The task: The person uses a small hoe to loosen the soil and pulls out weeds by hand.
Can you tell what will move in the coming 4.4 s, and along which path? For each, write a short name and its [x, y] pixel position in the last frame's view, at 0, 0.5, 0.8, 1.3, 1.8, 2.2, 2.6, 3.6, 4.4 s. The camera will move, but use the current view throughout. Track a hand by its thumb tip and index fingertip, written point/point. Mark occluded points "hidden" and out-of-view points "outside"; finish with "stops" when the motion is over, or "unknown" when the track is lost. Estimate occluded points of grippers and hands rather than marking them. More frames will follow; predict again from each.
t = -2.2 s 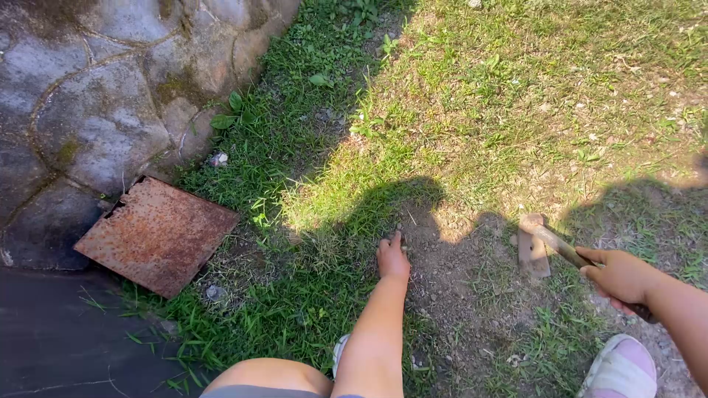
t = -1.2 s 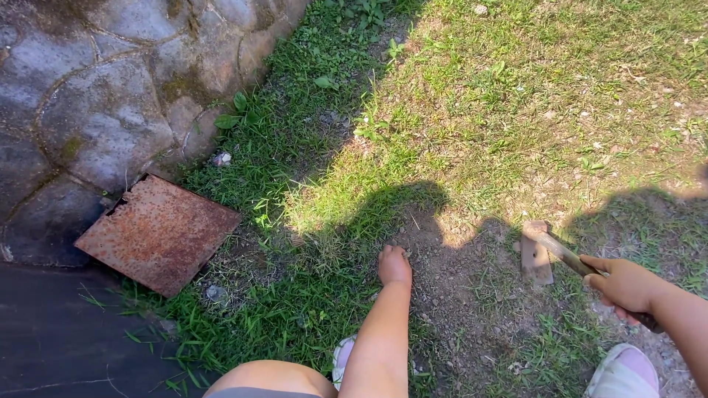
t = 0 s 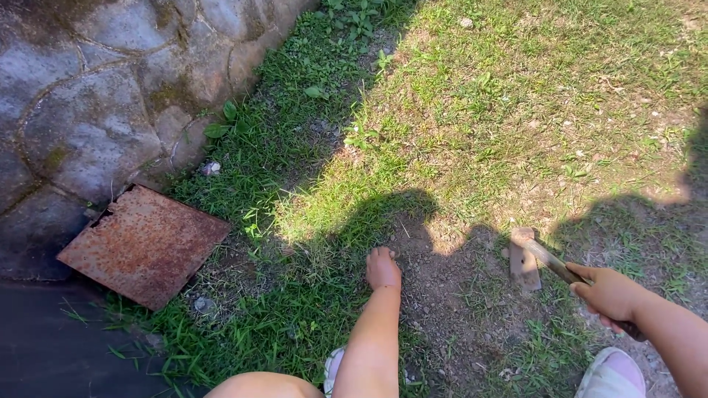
small hand hoe: [550, 260] [554, 263] [518, 261] [483, 291] [500, 236] [508, 281] [511, 252] [508, 282] [519, 285]
handful of pulled weeds: [391, 253] [347, 240] [302, 264] hidden hidden hidden hidden hidden hidden
left hand: [390, 255]/[389, 255] [351, 238]/[345, 239] [345, 268]/[323, 245] [426, 305]/[413, 288] [437, 298]/[425, 283] [441, 301]/[430, 286] stops
right hand: [575, 290]/[565, 262] [570, 300]/[571, 266] [547, 310]/[542, 268] [529, 351]/[509, 304] [515, 306]/[527, 267] [526, 332]/[528, 292] [522, 314]/[533, 277] [526, 339]/[533, 305] [539, 340]/[544, 308]

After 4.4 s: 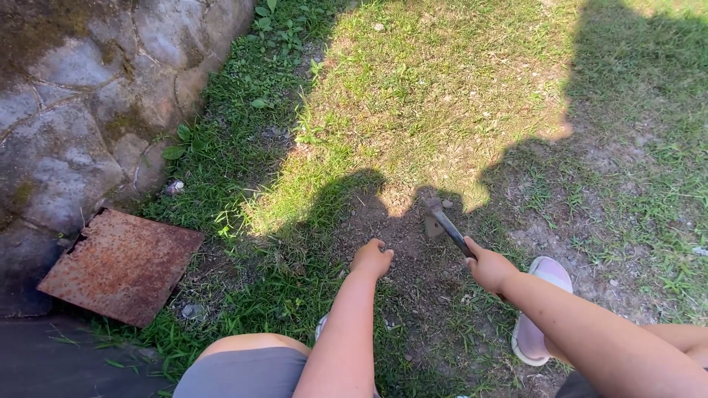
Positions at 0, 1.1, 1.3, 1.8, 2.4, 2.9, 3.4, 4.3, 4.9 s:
small hand hoe: [446, 224] [447, 186] [449, 168] [455, 228] [440, 234] [439, 243] [454, 178] [460, 223] [468, 203]
right hand: [469, 261]/[468, 238] [464, 227]/[467, 199] [463, 227]/[470, 197] [472, 264]/[473, 238] [463, 269]/[462, 244] [464, 283]/[460, 254] [468, 227]/[475, 199] [471, 268]/[479, 243] [476, 253]/[486, 228]

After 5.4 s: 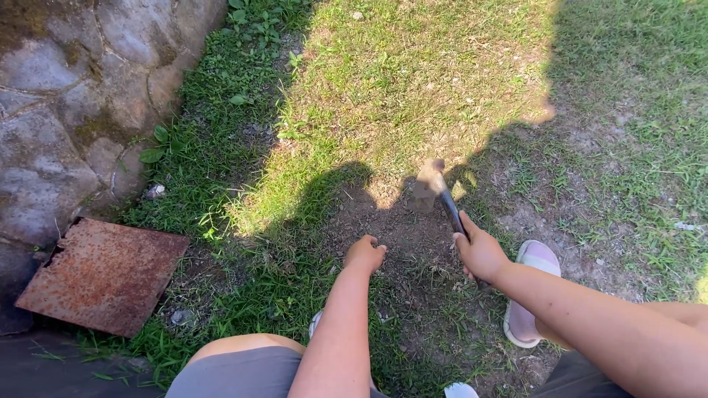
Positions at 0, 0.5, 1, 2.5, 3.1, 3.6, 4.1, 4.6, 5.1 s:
small hand hoe: [445, 195] [437, 207] [438, 228] [442, 215] [439, 238] [461, 190] [463, 195] [463, 192] [463, 189]
handful of pulled weeds: hidden hidden hidden hidden hidden [431, 269] [420, 270] [428, 257] [448, 260]
left hand: [383, 248]/[373, 240] [384, 249]/[374, 242] [383, 251]/[372, 244] [385, 251]/[375, 244] [382, 255]/[371, 247] [413, 278]/[406, 257] [417, 275]/[416, 269] [425, 268]/[432, 254] [444, 289]/[449, 274]
right hand: [455, 239]/[462, 214] [453, 245]/[457, 219] [458, 269]/[458, 243] [461, 251]/[462, 226] [463, 273]/[462, 248] [476, 223]/[479, 201] [482, 216]/[478, 197] [480, 212]/[476, 193] [481, 210]/[477, 190]

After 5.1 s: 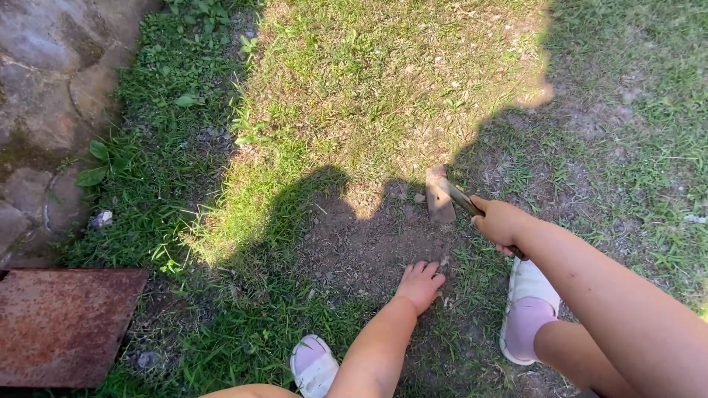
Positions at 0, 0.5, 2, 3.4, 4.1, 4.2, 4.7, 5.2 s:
small hand hoe: [455, 195] [458, 195] [457, 197] [461, 199] [453, 196] [451, 195] [391, 182] [402, 190]
handful of pulled weeds: [440, 266] [418, 262] [384, 266] [372, 267] hidden hidden hidden hidden
left hand: [437, 297]/[442, 280] [414, 277]/[421, 266] [386, 276]/[386, 266] [376, 269]/[373, 268] [252, 272]/[219, 253] [256, 275]/[223, 254] [363, 284]/[350, 273] [363, 269]/[353, 260]
right hand: [475, 221]/[471, 194] [478, 221]/[475, 194] [478, 223]/[474, 195] [479, 224]/[477, 196] [474, 223]/[471, 194] [471, 226]/[468, 196] [418, 224]/[418, 190] [433, 231]/[427, 196]

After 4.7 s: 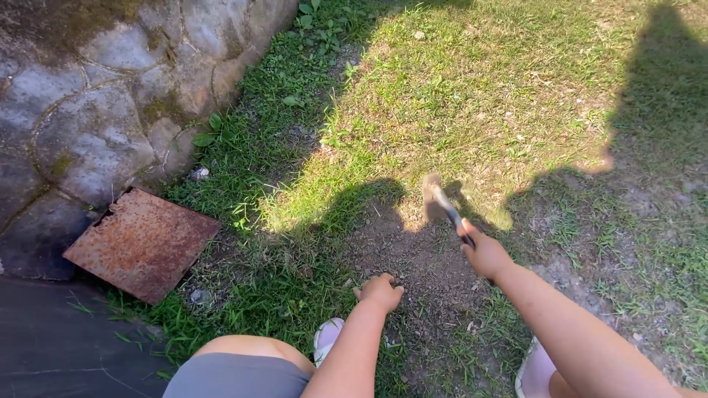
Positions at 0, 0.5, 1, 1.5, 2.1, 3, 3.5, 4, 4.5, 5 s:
small hand hoe: [445, 203] [455, 208] [452, 203] [439, 152] [446, 181] [454, 145] [459, 213] [461, 198] [458, 188] [439, 217]
left hand: [402, 286]/[391, 276] [404, 276]/[394, 268] [405, 275]/[396, 269] [405, 275]/[397, 269] [406, 273]/[398, 268] [408, 273]/[399, 267] stops
right hand: [462, 244]/[467, 214] [478, 248]/[477, 218] [468, 232]/[470, 212] [458, 197]/[465, 180] [461, 216]/[466, 200] [465, 194]/[472, 178] [467, 248]/[473, 231] [473, 236]/[480, 218] [473, 228]/[477, 212] [462, 252]/[462, 234]

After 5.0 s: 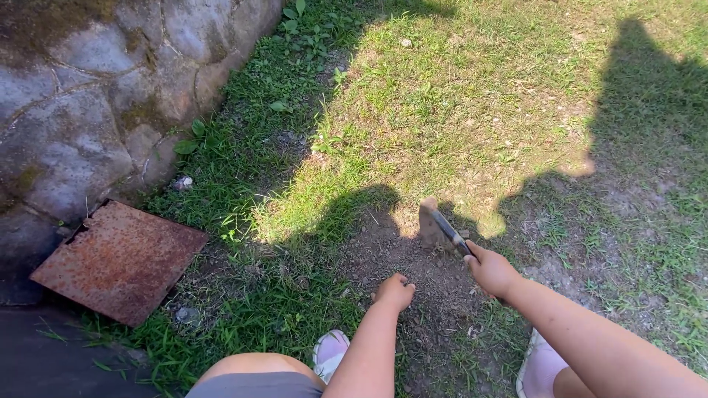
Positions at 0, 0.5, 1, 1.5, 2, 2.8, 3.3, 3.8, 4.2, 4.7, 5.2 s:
small hand hoe: [442, 226] [413, 168] [428, 174] [429, 221] [477, 141] [474, 163] [483, 155] [468, 202] [473, 165] [473, 196] [476, 220]
right hand: [467, 262]/[466, 243] [427, 208]/[432, 188] [445, 214]/[447, 192] [451, 259]/[454, 238] [480, 198]/[491, 177] [479, 206]/[489, 182] [493, 197]/[499, 177] [479, 231]/[482, 212] [482, 214]/[488, 192] [491, 234]/[490, 214] [483, 259]/[489, 240]

